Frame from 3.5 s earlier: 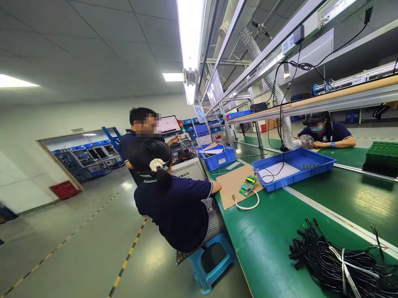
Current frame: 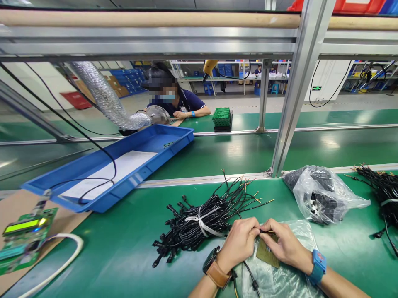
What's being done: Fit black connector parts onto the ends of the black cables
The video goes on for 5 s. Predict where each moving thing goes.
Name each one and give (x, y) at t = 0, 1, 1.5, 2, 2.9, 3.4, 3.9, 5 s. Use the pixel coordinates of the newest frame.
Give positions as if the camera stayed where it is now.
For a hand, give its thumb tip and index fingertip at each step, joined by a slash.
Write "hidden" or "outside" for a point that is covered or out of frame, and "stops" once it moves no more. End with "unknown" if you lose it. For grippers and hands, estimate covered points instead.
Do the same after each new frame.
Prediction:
black cable: hidden hidden hidden hidden (254, 224) (260, 238) (259, 242) (261, 228)
left hand: (255, 229)/(256, 238) (259, 243)/(258, 243) (251, 239)/(252, 239) (237, 221)/(248, 218) (246, 223)/(252, 229) (248, 240)/(257, 243) (247, 241)/(255, 247) (253, 229)/(260, 233)

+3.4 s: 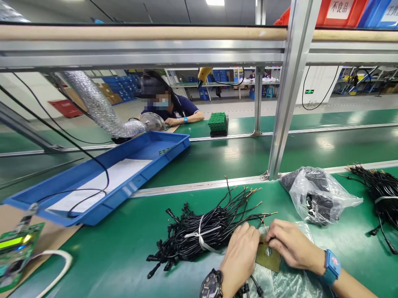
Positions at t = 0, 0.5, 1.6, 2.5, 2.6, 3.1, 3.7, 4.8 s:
black cable: (260, 243) (259, 246) (260, 232) (257, 233) (257, 233) (258, 234) (253, 231) (256, 235)
small black connector part: hidden hidden (276, 214) (268, 230) (267, 230) (267, 231) (265, 230) (263, 234)
left hand: (247, 245)/(257, 248) (246, 246)/(255, 252) (252, 234)/(259, 238) (260, 231)/(260, 240) (260, 231)/(260, 241) (261, 233)/(259, 242) (253, 236)/(256, 234) (258, 234)/(257, 242)
right hand: (270, 243)/(268, 246) (270, 243)/(269, 249) (280, 218)/(275, 222) (268, 231)/(264, 230) (268, 232)/(264, 231) (267, 232)/(263, 232) (268, 232)/(265, 232) (265, 235)/(262, 237)

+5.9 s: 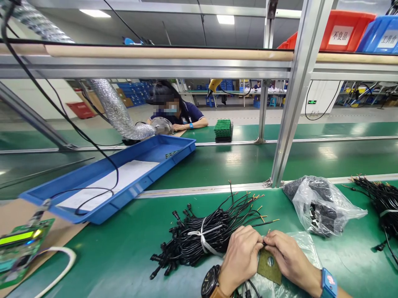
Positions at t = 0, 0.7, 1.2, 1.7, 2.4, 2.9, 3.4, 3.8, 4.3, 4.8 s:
right hand: (267, 246)/(263, 251) (268, 245)/(267, 248) (265, 246)/(263, 250) (265, 246)/(266, 250) (264, 246)/(263, 250) (263, 245)/(263, 246) (263, 247)/(263, 250) (260, 246)/(260, 249) (270, 242)/(268, 238) (310, 213)/(308, 214)

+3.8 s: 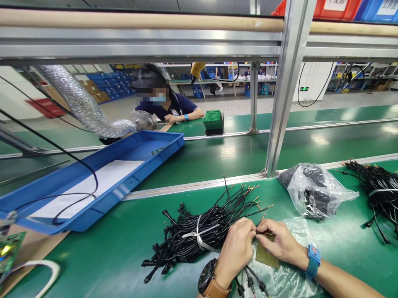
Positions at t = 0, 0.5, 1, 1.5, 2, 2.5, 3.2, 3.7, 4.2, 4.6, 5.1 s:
small black connector part: hidden hidden hidden hidden hidden hidden (277, 217) (276, 217) (272, 216) (269, 227) (267, 229)
left hand: (249, 233)/(251, 240) (250, 229)/(253, 238) (253, 232)/(254, 241) (255, 243)/(259, 246) (251, 240)/(255, 247) (251, 239)/(252, 248) (253, 238)/(252, 245) (254, 240)/(256, 246) (266, 241)/(268, 236) (261, 233)/(265, 240) (260, 233)/(263, 242)
right hand: (258, 236)/(257, 238) (267, 231)/(265, 228) (305, 199)/(303, 200) (304, 200)/(304, 201) (304, 200)/(303, 202) (305, 201)/(304, 202) (277, 218)/(275, 219) (277, 219)/(274, 220) (274, 217)/(268, 215) (271, 229)/(265, 227) (268, 233)/(263, 232)

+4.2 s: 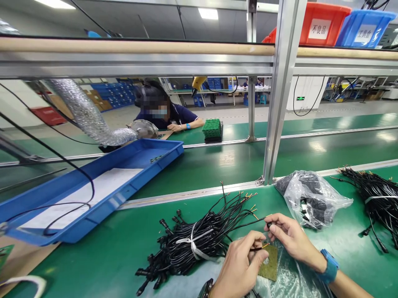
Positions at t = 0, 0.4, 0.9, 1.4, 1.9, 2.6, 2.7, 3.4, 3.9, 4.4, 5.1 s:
black cable: (255, 249) (251, 246) (253, 245) (254, 242) (256, 243) (256, 243) (256, 243) (254, 242) stops
small black connector part: (269, 224) (265, 236) (263, 239) (261, 241) (260, 243) (261, 242) (261, 242) (258, 242) stops
left hand: (263, 251)/(265, 246) (258, 242)/(262, 250) (257, 242)/(260, 252) (254, 243)/(254, 250) (253, 243)/(253, 254) (256, 245)/(256, 252) (255, 244)/(254, 255) (252, 242)/(252, 251) (252, 242)/(252, 253) (253, 243)/(253, 254) (252, 241)/(252, 249)
right hand: (270, 226)/(265, 223) (267, 238)/(262, 236) (264, 242)/(260, 241) (266, 244)/(264, 245) (263, 248)/(261, 253) (264, 246)/(262, 246) (263, 247)/(262, 249) (264, 247)/(263, 248) (263, 249)/(262, 250) (260, 249)/(259, 253) (262, 247)/(259, 249)

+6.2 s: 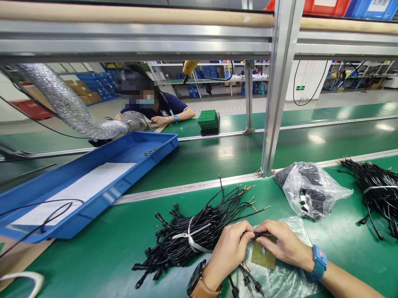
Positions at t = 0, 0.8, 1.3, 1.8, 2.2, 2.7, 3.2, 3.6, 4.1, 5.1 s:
black cable: (253, 234) (253, 253) (253, 253) (253, 253) (253, 253) (253, 253) (253, 253) (253, 253) (253, 253) hidden
small black connector part: (256, 234) (256, 253) (256, 253) (256, 253) (256, 253) (256, 253) (256, 253) (256, 253) (256, 253) hidden
black cable: hidden hidden (259, 227) (257, 238) (254, 243) (253, 243) (256, 239) (257, 240) (254, 234) (253, 234)
small black connector part: hidden hidden hidden hidden hidden hidden hidden hidden (283, 210) (265, 227)
left hand: (250, 232)/(250, 242) (251, 232)/(256, 231) (249, 227)/(254, 233) (248, 240)/(249, 247) (243, 244)/(245, 253) (241, 242)/(245, 252) (248, 242)/(251, 246) (246, 241)/(249, 249) (254, 237)/(257, 234) (257, 233)/(262, 242)
right hand: (259, 239)/(255, 237) (301, 199)/(300, 201) (304, 203)/(299, 204) (295, 196)/(293, 200) (264, 238)/(266, 247) (264, 236)/(265, 246) (267, 229)/(265, 239) (267, 230)/(264, 241) (275, 209)/(277, 214) (268, 224)/(263, 227)

